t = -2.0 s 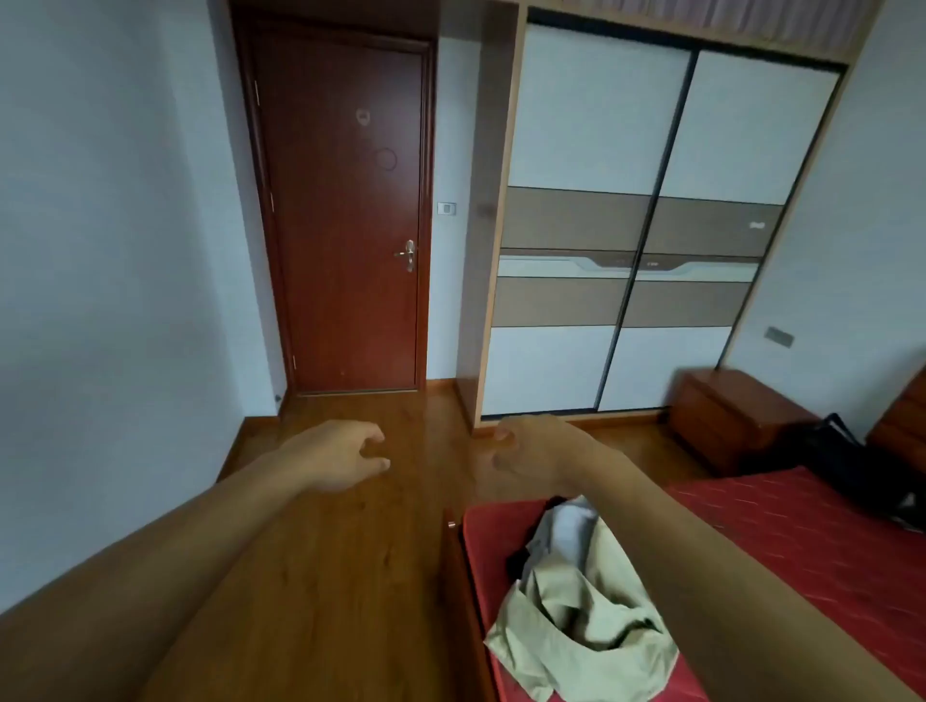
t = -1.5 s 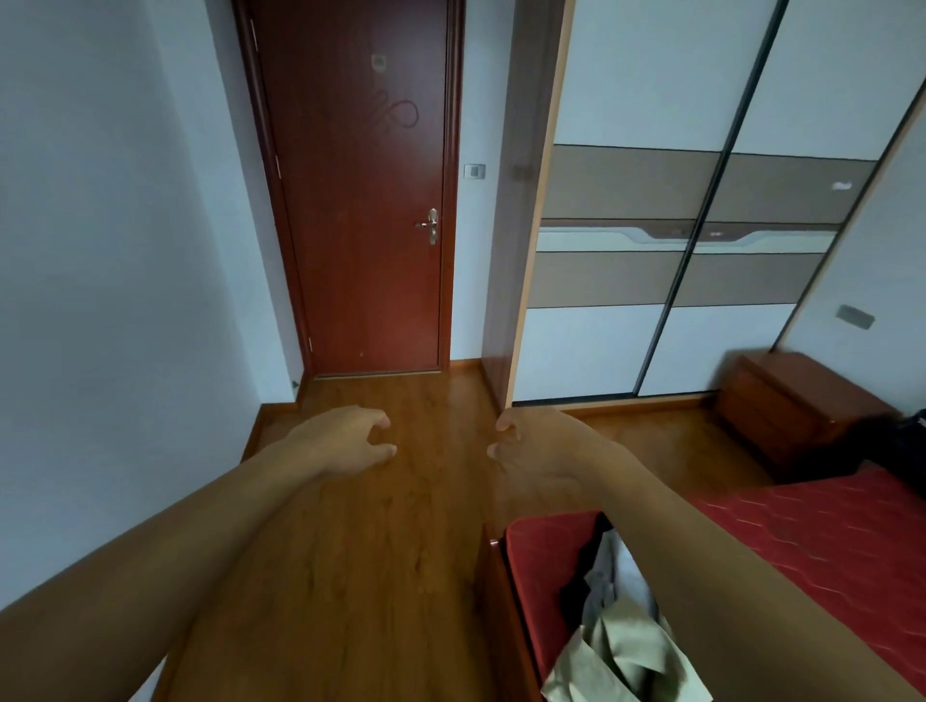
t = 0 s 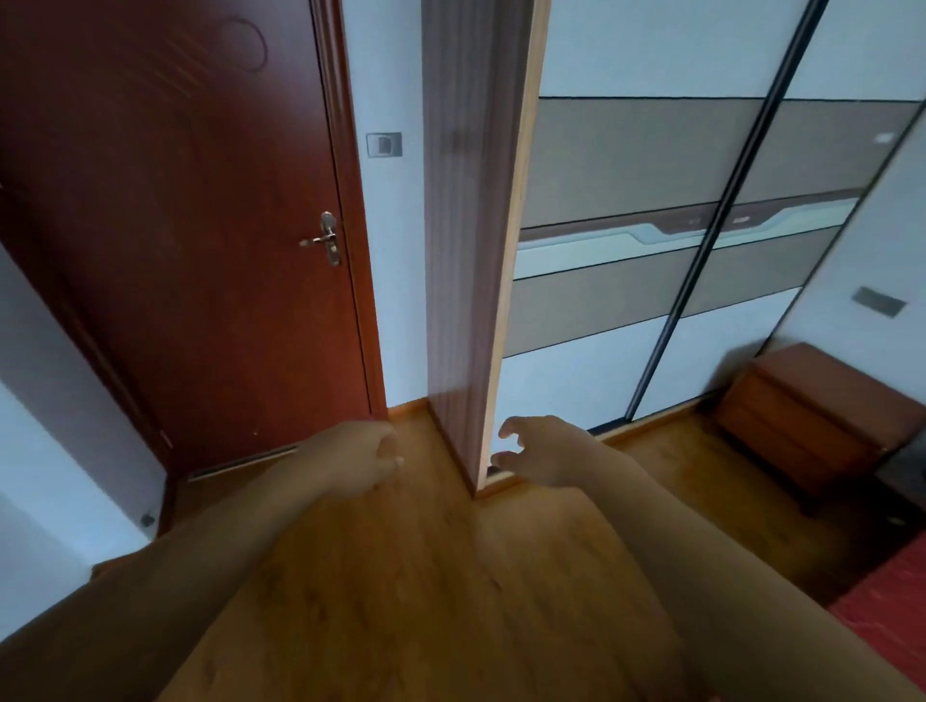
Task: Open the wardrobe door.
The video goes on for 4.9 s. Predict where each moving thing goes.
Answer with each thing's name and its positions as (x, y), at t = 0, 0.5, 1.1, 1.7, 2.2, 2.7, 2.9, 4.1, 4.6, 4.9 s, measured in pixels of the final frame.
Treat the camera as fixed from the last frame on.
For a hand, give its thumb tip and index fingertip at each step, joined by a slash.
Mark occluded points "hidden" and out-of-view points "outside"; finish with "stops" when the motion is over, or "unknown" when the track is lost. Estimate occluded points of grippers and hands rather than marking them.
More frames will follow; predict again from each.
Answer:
white and taupe sliding wardrobe door: (644, 159) (644, 159) (644, 159) (644, 159) (644, 159) (649, 151) (650, 150) (696, 143) (721, 143) (724, 144)
left hand: (404, 457)/(397, 438) (555, 353)/(547, 341) (615, 282)/(605, 271) (621, 238)/(612, 231) (591, 228)/(575, 222) (565, 204)/(553, 187) (556, 187)/(540, 158) (616, 179)/(596, 143) (663, 177)/(653, 140) (689, 175)/(683, 140)
right hand: (496, 454)/(502, 441) (615, 366)/(619, 359) (673, 283)/(674, 279) (659, 236)/(656, 235) (625, 219)/(612, 214) (605, 188)/(590, 171) (596, 179)/(581, 152) (663, 173)/(650, 159) (692, 181)/(686, 170) (722, 176)/(718, 166)

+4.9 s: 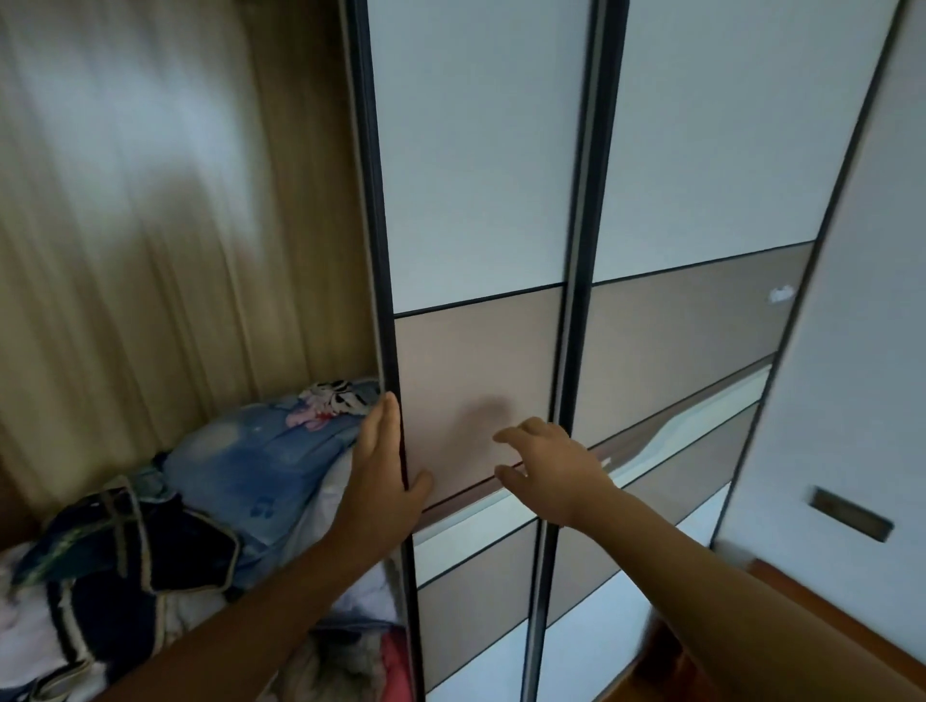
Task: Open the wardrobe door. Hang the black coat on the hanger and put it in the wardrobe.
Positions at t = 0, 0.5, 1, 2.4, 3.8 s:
white and taupe sliding wardrobe door: (499, 379) (523, 371) (522, 370) hidden hidden
left hand: (420, 469)/(389, 393) (515, 427)/(490, 364) (515, 430)/(496, 364) unknown
right hand: (497, 462)/(494, 427) (568, 430)/(563, 401) (571, 428)/(563, 405) unknown

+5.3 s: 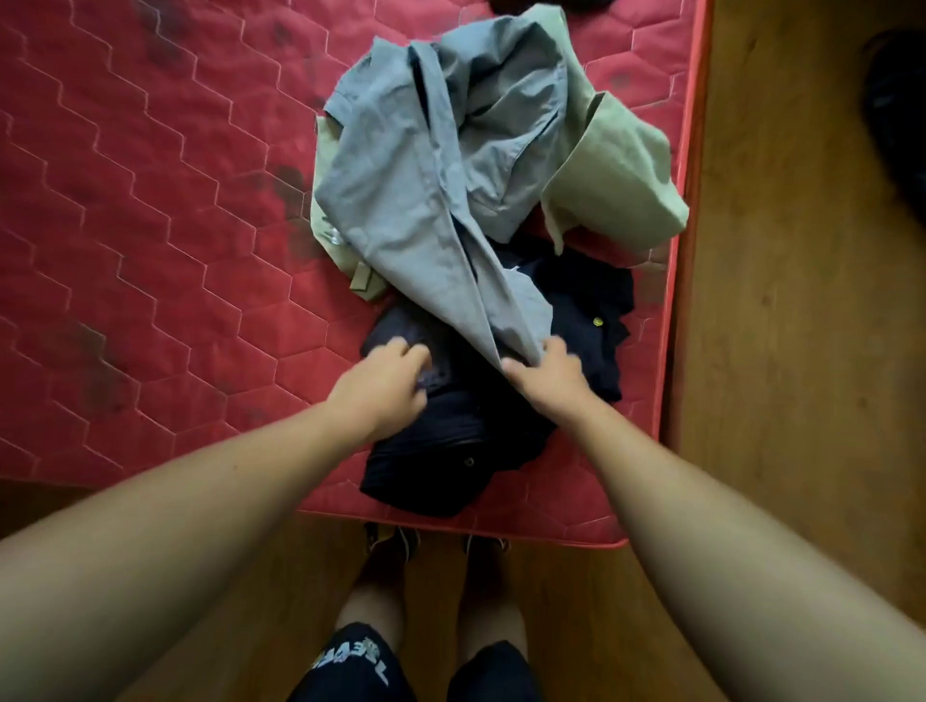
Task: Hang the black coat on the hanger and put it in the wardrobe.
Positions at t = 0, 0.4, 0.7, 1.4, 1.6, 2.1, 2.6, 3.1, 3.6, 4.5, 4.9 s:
black coat: (470, 412) (477, 408) (481, 409) (491, 442) (469, 549) hidden hidden hidden hidden hidden hidden
left hand: (421, 389)/(420, 366) (430, 427)/(431, 382) (440, 436)/(436, 420) (384, 347)/(370, 342) (199, 138)/outside unknown
right hand: (499, 364)/(538, 355) (510, 324)/(511, 313) (464, 329)/(491, 313) (625, 411)/(531, 299) unknown

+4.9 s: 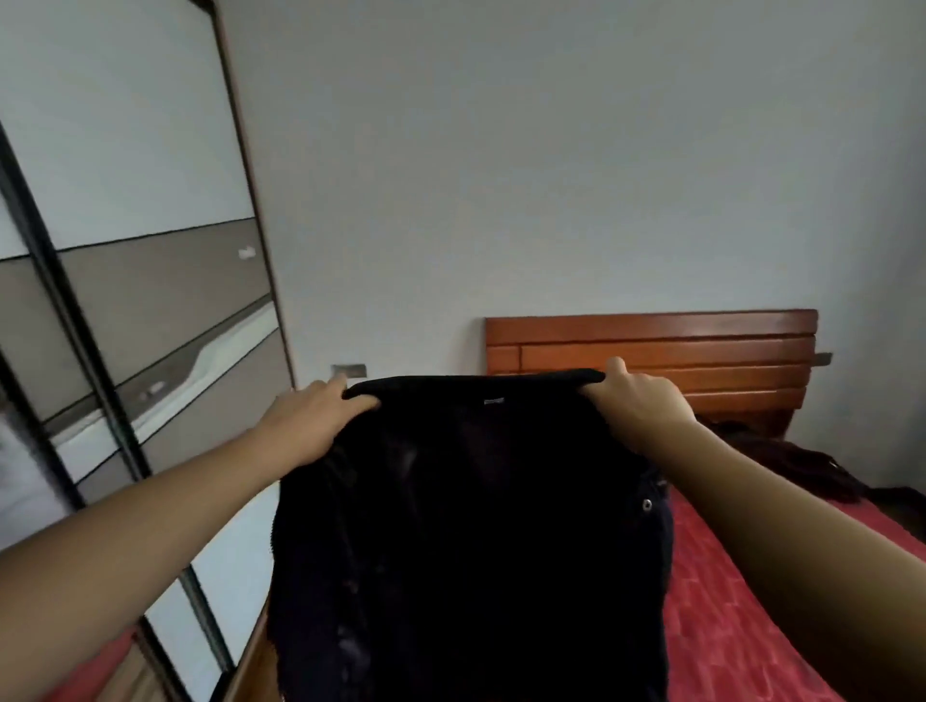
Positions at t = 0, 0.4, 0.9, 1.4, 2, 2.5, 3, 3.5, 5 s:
black coat: (475, 543) (289, 518) outside outside outside outside outside outside hidden
left hand: (336, 421)/(379, 394) (106, 431)/(142, 420) outside outside unknown
right hand: (607, 401)/(587, 395) (397, 365)/(377, 355) (127, 336)/(109, 329) outside outside outside outside outside outside

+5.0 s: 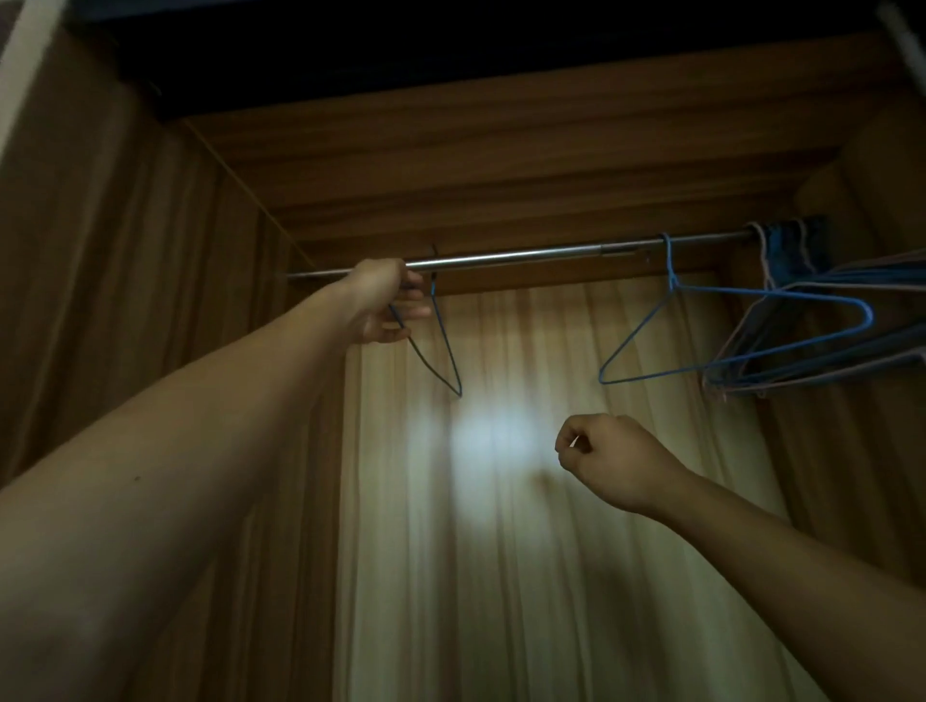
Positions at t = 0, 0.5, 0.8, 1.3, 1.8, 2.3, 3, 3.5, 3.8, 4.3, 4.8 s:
blue wire hanger: (431, 330) (443, 344) (469, 335) (492, 474) outside outside outside outside outside outside outside
left hand: (409, 281)/(427, 281) (358, 323)/(383, 321) (390, 302)/(411, 297) (361, 435)/(387, 428) outside outside outside outside outside outside outside
right hand: (567, 449)/(561, 459) (542, 475)/(540, 477) (553, 472)/(550, 475) (560, 488)/(577, 463) outside outside outside outside outside outside outside

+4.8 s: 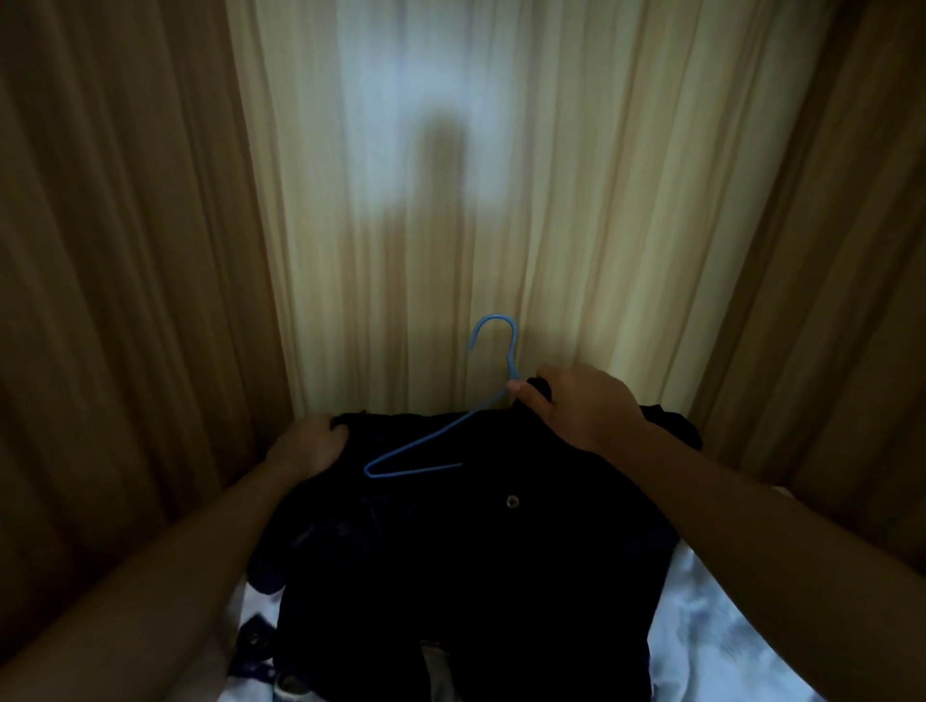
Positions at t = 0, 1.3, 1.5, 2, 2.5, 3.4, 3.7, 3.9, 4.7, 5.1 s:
black coat: (470, 550) (326, 108) (288, 58) (290, 17) outside (176, 3) (200, 15) (198, 18) (244, 38) (218, 38)
blue wire hanger: (499, 417) outside outside outside outside outside outside outside outside outside
left hand: (342, 425)/(338, 445) outside outside outside outside outside outside outside outside outside
right hand: (513, 383)/(545, 400) outside outside outside outside outside outside outside outside outside

